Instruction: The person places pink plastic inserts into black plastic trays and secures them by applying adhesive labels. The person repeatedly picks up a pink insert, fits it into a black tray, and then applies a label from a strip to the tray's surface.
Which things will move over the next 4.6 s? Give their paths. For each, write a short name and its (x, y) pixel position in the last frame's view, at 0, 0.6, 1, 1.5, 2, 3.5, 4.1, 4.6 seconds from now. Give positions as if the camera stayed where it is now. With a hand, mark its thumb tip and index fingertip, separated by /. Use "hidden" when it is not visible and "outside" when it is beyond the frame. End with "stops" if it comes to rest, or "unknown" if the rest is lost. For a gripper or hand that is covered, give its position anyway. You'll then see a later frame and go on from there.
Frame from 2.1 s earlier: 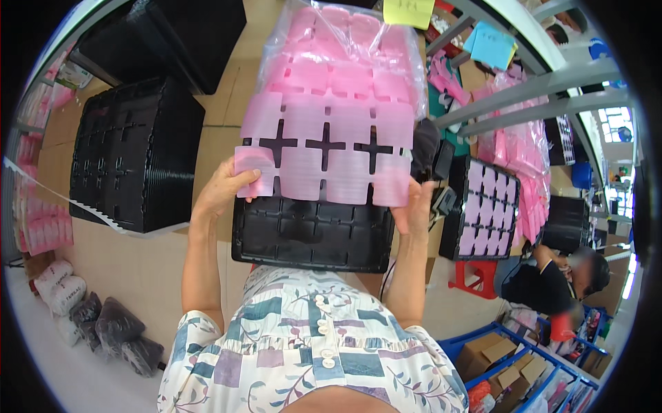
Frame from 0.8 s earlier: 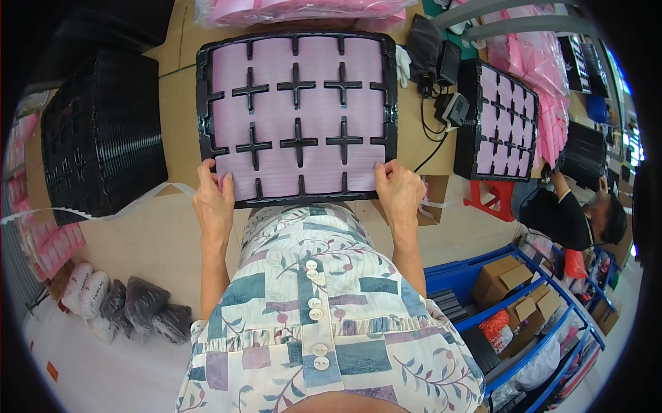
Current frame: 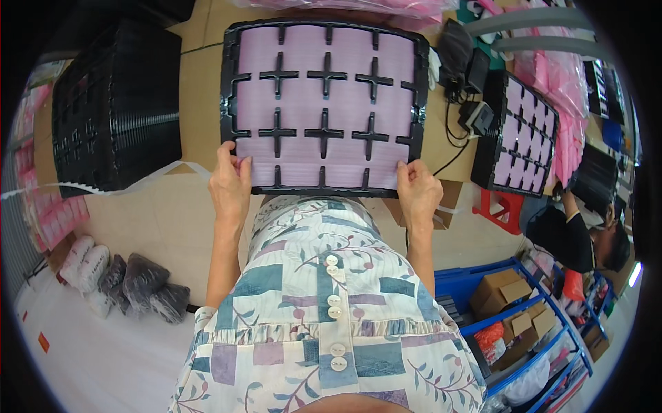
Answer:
pink foam insert sheet: (326, 103) (328, 104) (326, 103) (324, 102) (329, 103) (331, 105) (340, 102) (496, 161)
black plastic tray: (326, 105) (326, 105) (326, 105) (326, 105) (326, 105) (326, 105) (339, 106) (492, 160)
left hand: (247, 159)/(233, 145) (245, 162)/(240, 149) (274, 187)/(262, 164) (321, 197)/(321, 164) (287, 91)/(278, 54) (269, 178)/(266, 159) (242, 136)/(227, 123) (401, 163)/(399, 115)
right hand: (402, 163)/(409, 176) (405, 167)/(414, 174) (380, 184)/(387, 164) (358, 189)/(360, 162) (394, 84)/(403, 64) (404, 185)/(402, 160) (415, 151)/(429, 143) (504, 205)/(511, 200)

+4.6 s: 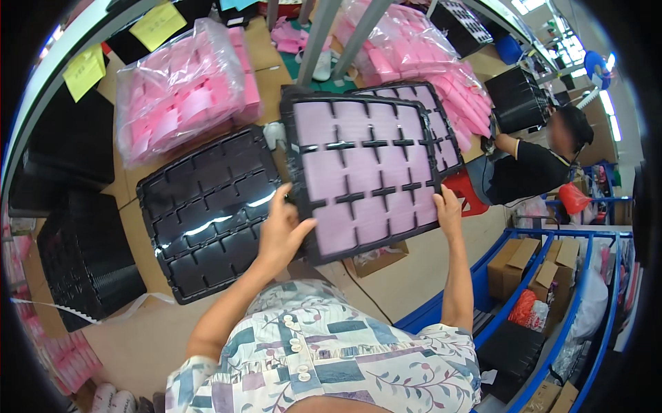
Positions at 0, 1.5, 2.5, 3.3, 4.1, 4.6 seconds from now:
pink foam insert sheet: (378, 170) (411, 132) stops
black plastic tray: (372, 172) (409, 133) stops
white notched label strip: (62, 308) (62, 308) (83, 303) (93, 308) (95, 327) (96, 321)
small white adhesive label: hidden hidden (162, 297) (182, 277) (210, 277) hidden
left hand: (308, 224)/(287, 189) (295, 226)/(274, 197) (136, 288)/(134, 282) (150, 287)/(152, 280) (137, 319)/(133, 317) (138, 313)/(134, 307)
right hand: (435, 195)/(439, 186) (466, 144)/(472, 142) (165, 291)/(160, 285) (181, 274)/(181, 270) (210, 271)/(211, 266) (212, 278)/(211, 278)

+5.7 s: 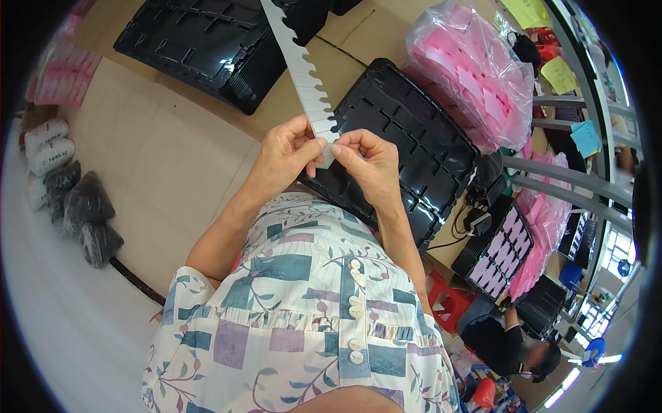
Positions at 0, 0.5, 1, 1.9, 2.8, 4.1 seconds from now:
white notched label strip: (303, 77) (305, 67) (253, 87) (165, 71) (295, 81) (273, 51)
small white adhesive label: (328, 148) (332, 146) (335, 148) (382, 89) hidden hidden
left hand: (324, 141)/(329, 136) (332, 131)/(333, 137) (330, 123)/(342, 138) (269, 164)/(272, 167) (318, 153)/(321, 150) (348, 129)/(350, 127)
right hand: (334, 148)/(336, 149) (338, 154)/(341, 154) (344, 152)/(347, 152) (386, 86)/(391, 87) (386, 84)/(393, 81) (380, 122)/(374, 129)

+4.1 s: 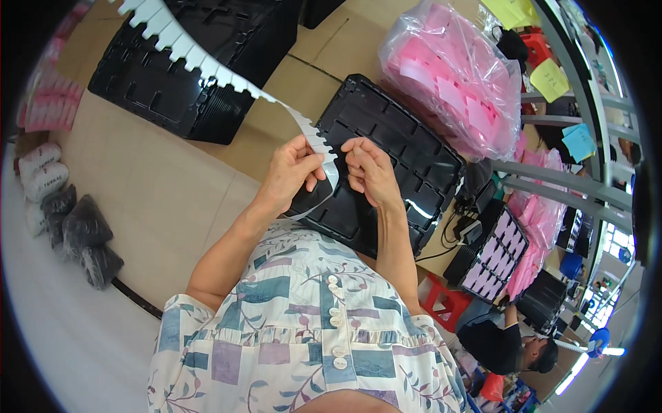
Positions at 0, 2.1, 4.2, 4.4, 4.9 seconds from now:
white notched label strip: (238, 83) (207, 126) (296, 92) (300, 99) (231, 118)
small white adhesive label: hidden hidden (371, 198) (382, 221) (404, 239)
left hand: (321, 156)/(324, 153) (349, 207)/(344, 210) (370, 186)/(373, 200) (362, 189)/(362, 201) (333, 210)/(329, 220)
right hand: (355, 145)/(350, 153) (442, 162)/(447, 163) (376, 209)/(379, 206) (392, 220)/(394, 220) (408, 239)/(412, 240)

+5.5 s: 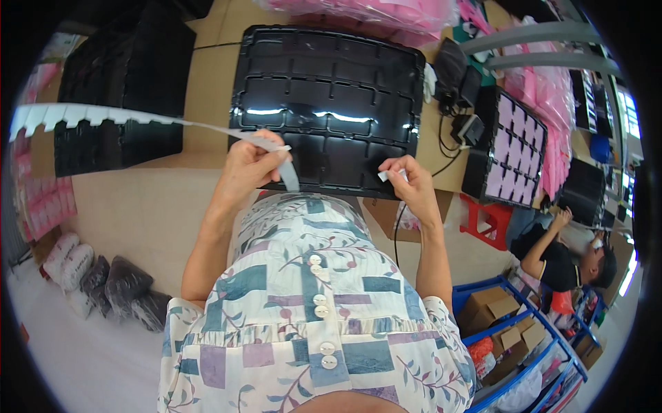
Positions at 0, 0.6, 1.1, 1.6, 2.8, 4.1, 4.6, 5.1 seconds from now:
white notched label strip: (129, 115) (170, 123) (222, 172) (245, 116) (245, 129) (269, 120) (248, 109) (193, 96)
left hand: (285, 151)/(284, 152) (314, 160)/(319, 155) (348, 201)/(340, 166) (377, 161)/(374, 155) (382, 165)/(376, 155) (372, 165)/(378, 154) (369, 156)/(376, 148) (243, 185)/(236, 165)
right hand: (388, 173)/(391, 173) (318, 180)/(313, 196) (355, 191)/(361, 196) (377, 192)/(379, 200) (366, 214)/(377, 180) (366, 209)/(375, 190) (393, 150)/(393, 144) (457, 206)/(448, 203)

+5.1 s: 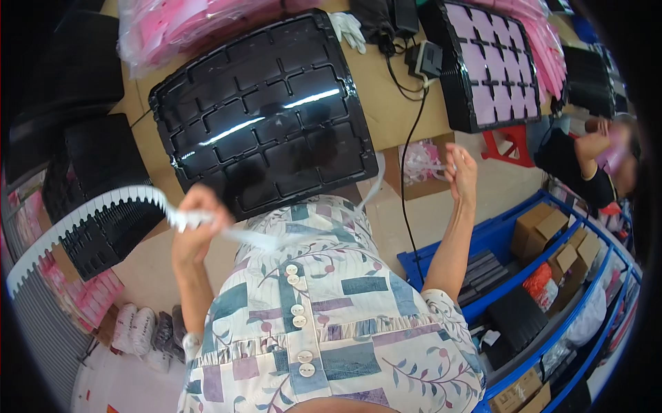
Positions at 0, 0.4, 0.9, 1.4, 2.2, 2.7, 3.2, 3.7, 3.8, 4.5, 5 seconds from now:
white notched label strip: (129, 194) (95, 275) (62, 278) stops
pink foam insert sheet: hidden hidden hidden hidden hidden hidden hidden (224, 5) (220, 6) (183, 5) (231, 26)
left hand: (220, 224)/(210, 208) (171, 293)/(173, 290) (236, 48)/(218, 12) (430, 27)/(413, 16) (442, 33)/outside (435, 20)/outside (435, 32)/(419, 1) (249, 110)/(248, 100) (234, 100)/(234, 90) (163, 19)/(168, 10) (192, 111)/(185, 97)
right hand: (457, 147)/(447, 146) (453, 153)/(454, 154) (462, 101)/(465, 111) (512, 128)/(513, 130) (515, 127)/(518, 130) (518, 129)/(520, 134) (526, 77)/(522, 72) (240, 13)/outside (239, 13)/outside (224, 41)/(221, 33) (362, 22)/(323, 18)

